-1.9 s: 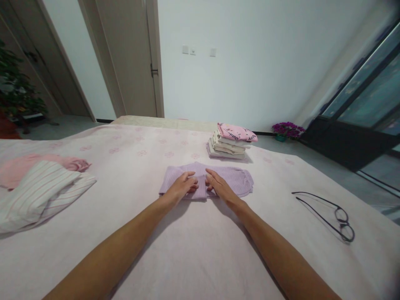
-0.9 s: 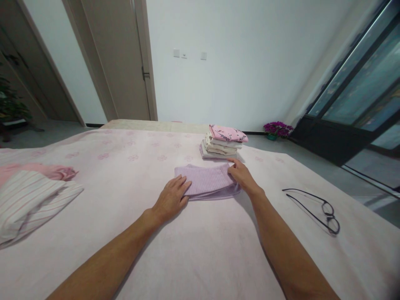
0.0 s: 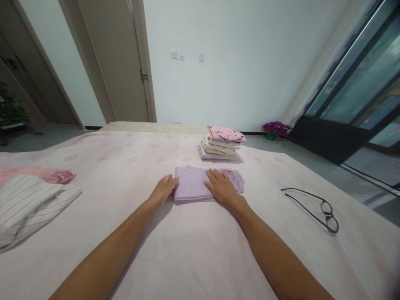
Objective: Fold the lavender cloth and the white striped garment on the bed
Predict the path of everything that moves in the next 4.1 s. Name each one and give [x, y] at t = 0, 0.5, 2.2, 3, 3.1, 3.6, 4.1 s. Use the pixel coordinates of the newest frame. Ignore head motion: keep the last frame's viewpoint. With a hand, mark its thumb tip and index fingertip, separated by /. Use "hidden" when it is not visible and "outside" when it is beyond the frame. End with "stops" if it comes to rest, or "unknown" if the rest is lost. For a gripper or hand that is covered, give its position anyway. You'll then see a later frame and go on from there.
lavender cloth: [206, 184] [193, 183] [209, 182] [187, 157] [185, 154] [182, 150] [186, 151]
left hand: [180, 177]/[178, 177] [165, 176]/[164, 179] [195, 183]/[196, 173] [151, 177]/[153, 171] [151, 177]/[153, 171] [151, 176]/[153, 170] [151, 177]/[155, 173]
right hand: [206, 183]/[206, 173] [189, 197]/[186, 183] [217, 178]/[221, 178] unknown

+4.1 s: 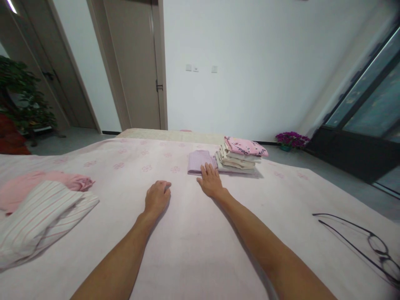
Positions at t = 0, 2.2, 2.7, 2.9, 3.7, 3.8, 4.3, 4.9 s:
white striped pants: [44, 217] hidden [168, 209] [172, 210] [193, 200] stops
right hand: [198, 178]/[202, 165] [209, 201]/[206, 192] [213, 196]/[208, 188] [208, 206]/[202, 194] [235, 186]/[230, 181] [235, 185]/[230, 180] [203, 221]/[192, 213] [239, 185]/[237, 180]

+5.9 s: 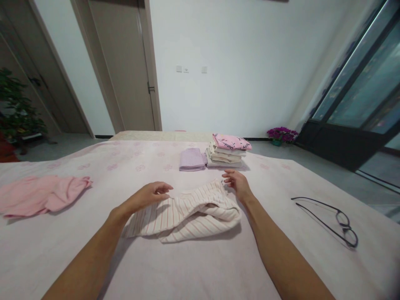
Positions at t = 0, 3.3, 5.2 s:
white striped pants: [191, 213] [203, 201] [201, 208]
left hand: [169, 199]/[172, 194] [126, 196]/[127, 191] unknown
right hand: [228, 176]/[224, 173] [244, 182]/[241, 184] [240, 178]/[243, 172]

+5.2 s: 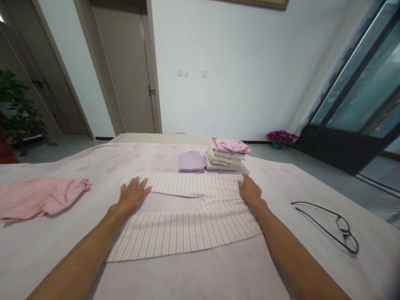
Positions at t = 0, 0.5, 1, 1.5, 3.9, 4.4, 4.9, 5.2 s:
white striped pants: [200, 212] [199, 213] [198, 214] [197, 214] [182, 224] [179, 226] [177, 210] [179, 210]
right hand: [239, 181]/[243, 176] [234, 180]/[234, 172] [215, 191]/[212, 182] [208, 200]/[207, 190] [267, 205]/[263, 206] [251, 201]/[254, 199] [244, 189]/[245, 184] [236, 208]/[233, 207]

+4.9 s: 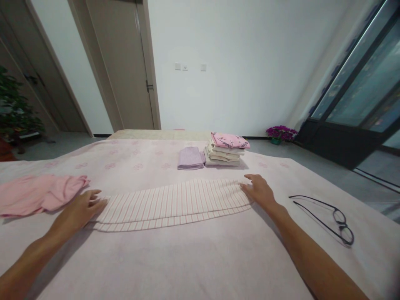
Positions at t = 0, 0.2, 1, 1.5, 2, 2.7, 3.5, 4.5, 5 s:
left hand: [107, 199]/[104, 193] [124, 215]/[126, 208] [129, 219]/[126, 223] [186, 182]/[187, 178] unknown
right hand: [242, 184]/[244, 179] [234, 202]/[232, 201] [237, 202]/[232, 204] [220, 182]/[219, 178] [221, 184]/[219, 181] [224, 184]/[227, 176] stops

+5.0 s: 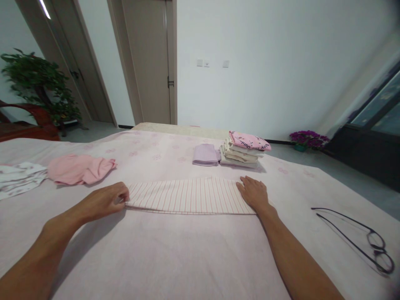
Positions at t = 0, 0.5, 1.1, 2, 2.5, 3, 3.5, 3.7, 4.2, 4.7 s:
left hand: [122, 203]/[125, 202] [133, 198]/[130, 199] [158, 207]/[165, 192] [159, 202]/[159, 204] [158, 201]/[158, 202] [157, 201]/[158, 202] [157, 201]/[158, 202] [157, 201]/[160, 196] [156, 201]/[162, 193] [155, 201]/[162, 193]
right hand: [239, 183]/[241, 179] [239, 184]/[241, 179] [216, 199]/[211, 189] [253, 184]/[251, 184] [255, 186]/[252, 186] [256, 184]/[251, 182] [247, 180]/[246, 176] [234, 184]/[233, 176] [236, 186]/[235, 187] [233, 187]/[235, 186]

